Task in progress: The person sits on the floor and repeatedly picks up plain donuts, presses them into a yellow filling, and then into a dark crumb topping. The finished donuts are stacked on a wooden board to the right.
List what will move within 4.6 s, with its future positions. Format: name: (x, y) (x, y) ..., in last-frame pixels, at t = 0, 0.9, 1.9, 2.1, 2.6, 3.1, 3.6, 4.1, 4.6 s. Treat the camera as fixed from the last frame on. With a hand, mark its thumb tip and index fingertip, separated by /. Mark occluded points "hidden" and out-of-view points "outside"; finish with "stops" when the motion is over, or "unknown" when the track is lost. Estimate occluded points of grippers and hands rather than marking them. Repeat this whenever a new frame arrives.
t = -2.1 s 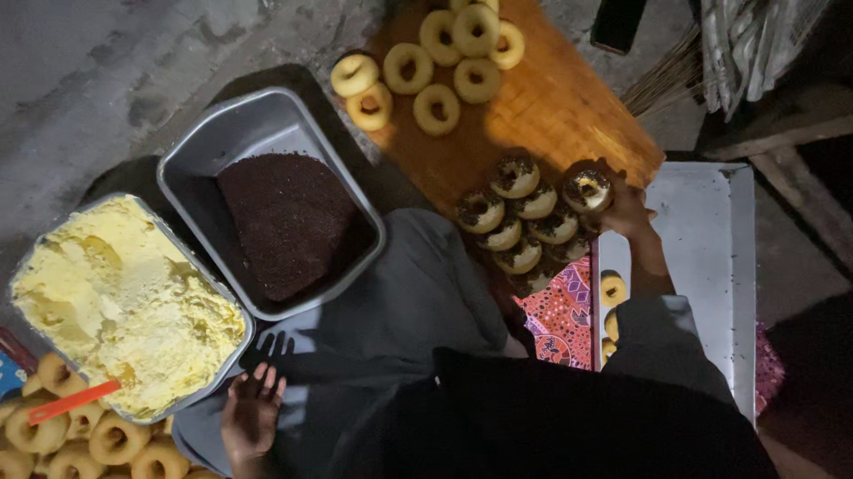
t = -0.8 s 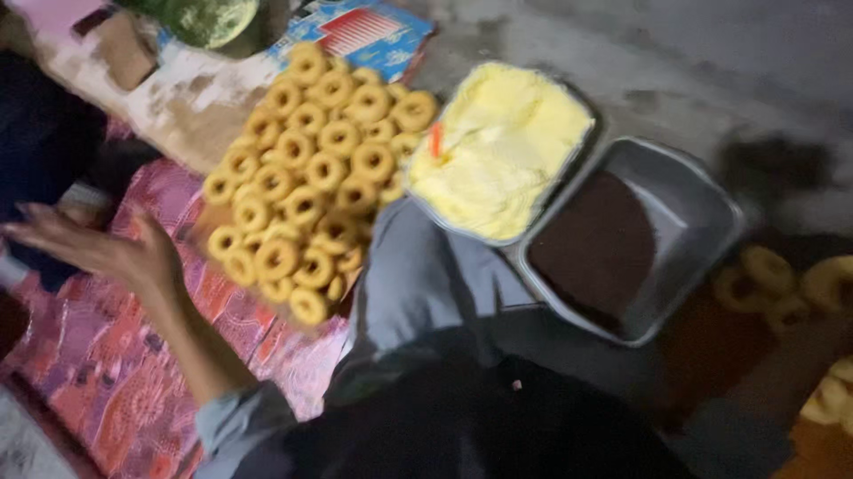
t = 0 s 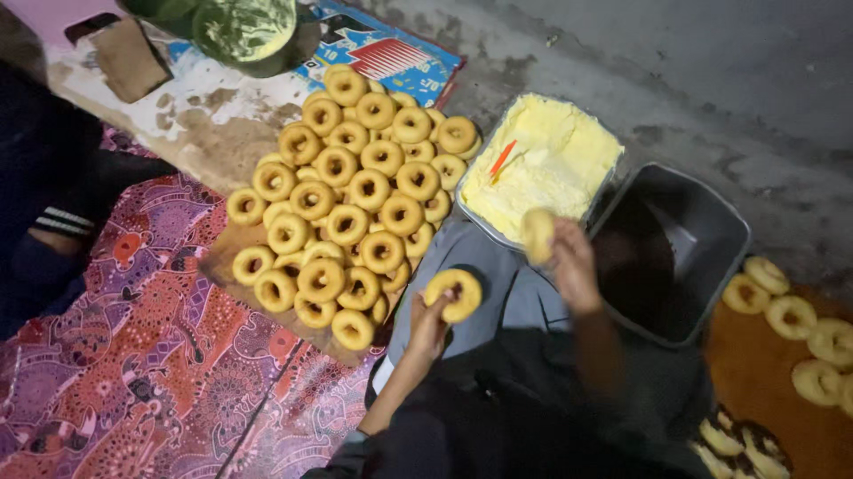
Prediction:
ring donut: (538, 236) (526, 194) (533, 255) (545, 285) (582, 255) (554, 266) (571, 276) (635, 268) (715, 372)
ring donut: (452, 294) (464, 258) (486, 264) (510, 271) (499, 276) (501, 284) (510, 285) (511, 284) (566, 311)
left hand: (446, 293)/(443, 286) (429, 240)/(462, 238) (459, 246)/(491, 244) (498, 275)/(503, 256) (471, 255)/(500, 252) (478, 257)/(511, 261) (482, 263)/(510, 264) (488, 262)/(518, 266) (550, 282)/(576, 294)
right hand: (547, 236)/(549, 220) (511, 225)/(507, 210) (516, 292)/(519, 272) (546, 282)/(531, 274) (535, 280)/(544, 257) (528, 292)/(531, 270) (535, 311)/(546, 270) (611, 271)/(617, 258) (723, 389)/(709, 371)

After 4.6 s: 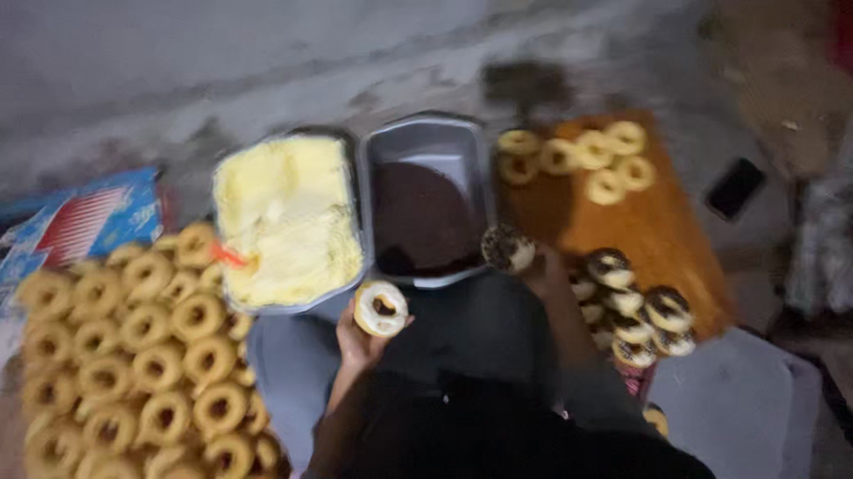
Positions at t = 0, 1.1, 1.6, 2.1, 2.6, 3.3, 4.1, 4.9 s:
ring donut: (507, 249) (657, 288) stops
ring donut: (381, 309) (483, 332) (425, 238) (532, 263) (640, 254) stops
ring donut: (634, 173) (634, 173) (634, 173) (634, 173) (634, 173) (634, 173) (634, 173) (455, 274)
ring donut: (605, 186) (605, 186) (605, 186) (605, 186) (605, 186) (605, 186) (605, 186) (435, 288)
left hand: (350, 298)/(380, 284) (457, 305)/(472, 308) (324, 346)/(340, 338) (321, 339)/(338, 336) (368, 337)/(383, 339) (367, 340)/(380, 342) (368, 330)/(384, 328) (398, 339)/(402, 323)
right hand: (534, 239)/(519, 234) (513, 293)/(492, 290) (424, 241)/(421, 227) (565, 260)/(551, 251) (657, 255)/(662, 251) (637, 307)/(673, 264) (611, 193)/(619, 194) (455, 284)/(447, 268)

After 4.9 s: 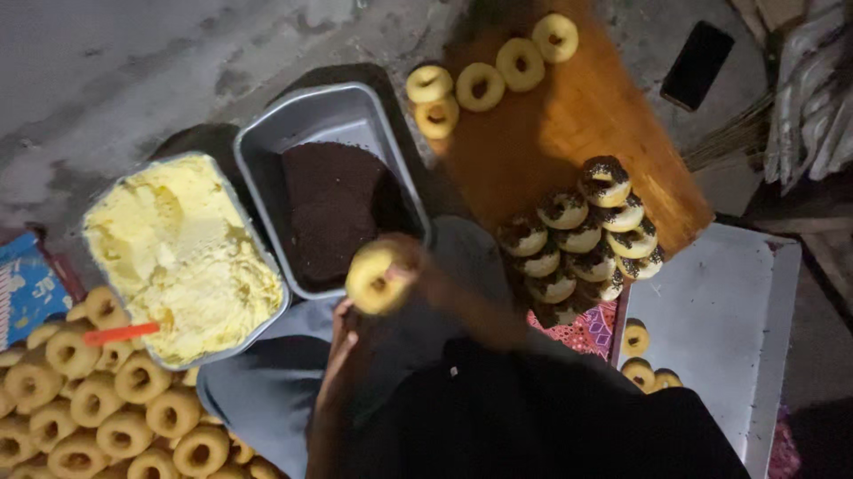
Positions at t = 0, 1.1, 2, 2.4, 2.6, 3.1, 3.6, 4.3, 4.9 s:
ring donut: (388, 266) (122, 338) (124, 402) (139, 457) (183, 425) (131, 470) (163, 419) (313, 218) (405, 234)
ring donut: (372, 282) (192, 410) (204, 398) (193, 418) (183, 421) (210, 402) (228, 389) (252, 373) (298, 342)
left hand: (351, 333)/(355, 312) (202, 395)/(218, 365) (218, 384)/(228, 353) (212, 387)/(230, 354) (228, 395)/(228, 365) (221, 381)/(242, 343) (231, 373)/(251, 340) (249, 367)/(269, 339) (283, 339)/(305, 316)
right hand: (397, 266)/(387, 247) (205, 310)/(177, 310) (214, 357)/(175, 349) (246, 402)/(222, 377) (247, 357)/(245, 345) (238, 396)/(207, 388) (267, 380)/(224, 367) (336, 220)/(332, 203) (453, 215)/(438, 209)

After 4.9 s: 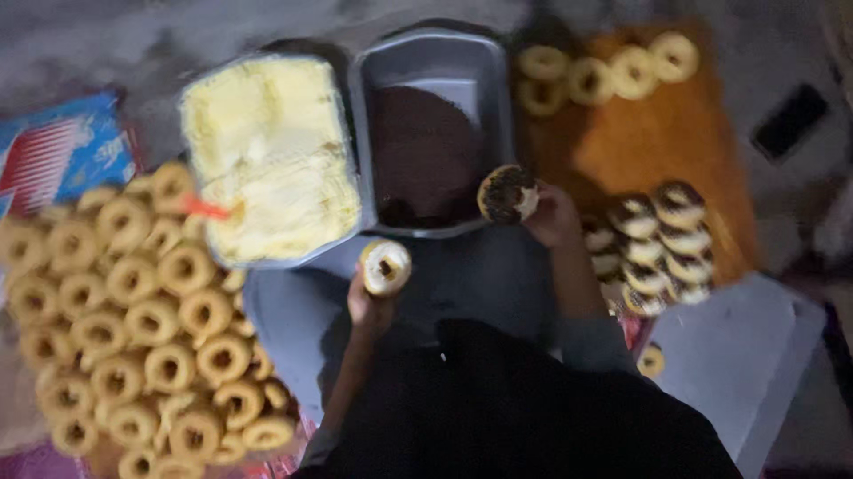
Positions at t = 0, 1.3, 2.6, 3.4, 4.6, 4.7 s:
ring donut: (508, 194) (708, 263) (722, 273) stops
ring donut: (385, 267) (445, 248) (433, 173) (749, 230) (729, 242) (729, 242)
left hand: (356, 266)/(379, 251) (427, 235)/(449, 229) (364, 277)/(377, 274) (347, 257)/(360, 258) (344, 263)/(360, 262) (342, 264)/(358, 263)
right hand: (544, 192)/(530, 183) (752, 274)/(717, 266) (431, 175)/(429, 165) (761, 241)/(777, 235) (702, 181)/(706, 170) (689, 162)/(686, 149)

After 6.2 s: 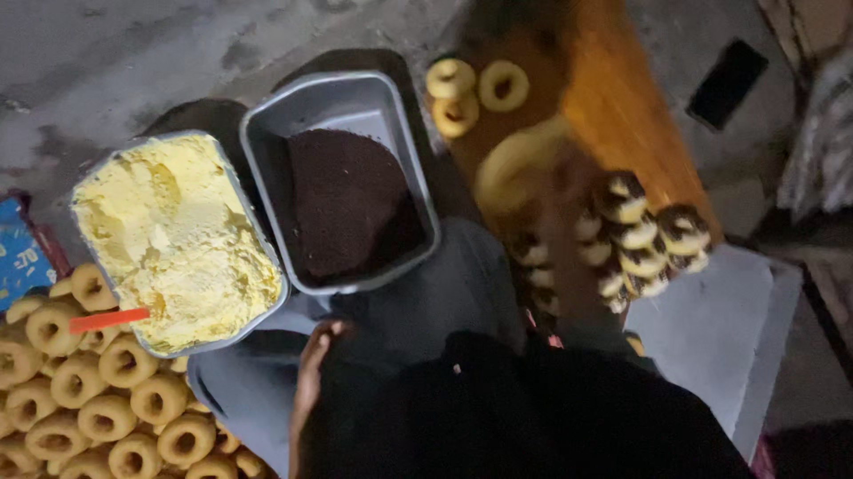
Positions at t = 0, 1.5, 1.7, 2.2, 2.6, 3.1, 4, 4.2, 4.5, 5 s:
ring donut: (533, 149) (163, 285) (175, 378) (175, 384) (191, 402) (195, 381) (221, 370) (270, 304) (352, 204) (476, 199)
ring donut: (501, 180) (227, 359) (233, 354) (246, 363) (247, 366) (250, 359) (261, 349) (262, 355) (273, 369) (270, 354)
left hand: (330, 335)/(335, 319) (173, 404)/(193, 364) (183, 382)/(202, 348) (197, 384)/(213, 348) (199, 387)/(215, 352) (209, 391)/(223, 360) (213, 385)/(240, 344) (208, 391)/(231, 351) (218, 393)/(241, 358) (225, 378)/(246, 347)
right hand: (532, 170)/(553, 149) (196, 290)/(171, 292) (212, 359)/(180, 360) (211, 369)/(180, 373) (226, 385)/(193, 391) (239, 399)/(184, 398) (257, 389)/(214, 349) (296, 313)/(261, 284) (349, 205)/(343, 187) (511, 196)/(498, 187)

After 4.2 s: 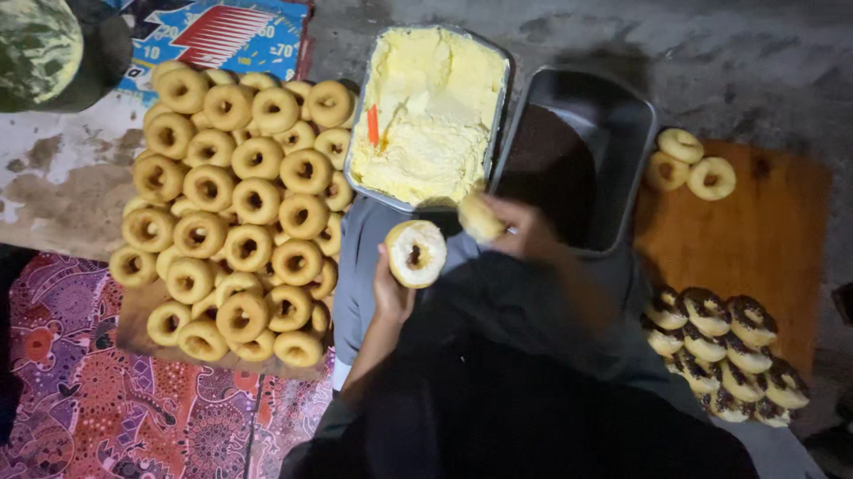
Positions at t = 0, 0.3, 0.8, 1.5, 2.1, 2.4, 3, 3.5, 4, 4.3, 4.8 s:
ring donut: (481, 218) (538, 200) (642, 260) (796, 364) stops
ring donut: (414, 253) (400, 271) (400, 259) (474, 286) (491, 291) (512, 312) (548, 206) (704, 295) (818, 334) (796, 340) (796, 340)
left hand: (379, 246)/(408, 232) (366, 256)/(395, 244) (376, 249)/(401, 239) (464, 263)/(486, 266) (479, 269)/(497, 272) (500, 277)/(513, 280) (427, 258)/(439, 256) (427, 246)/(441, 246) stops
right hand: (492, 238)/(484, 201) (537, 198)/(538, 184) (673, 274)/(665, 261) (822, 368)/(830, 370) (777, 324)/(771, 327) (555, 267)/(545, 267) (543, 214)/(545, 206) (737, 309)/(732, 296) outside (824, 366)/(831, 366) (761, 375)/(829, 351)

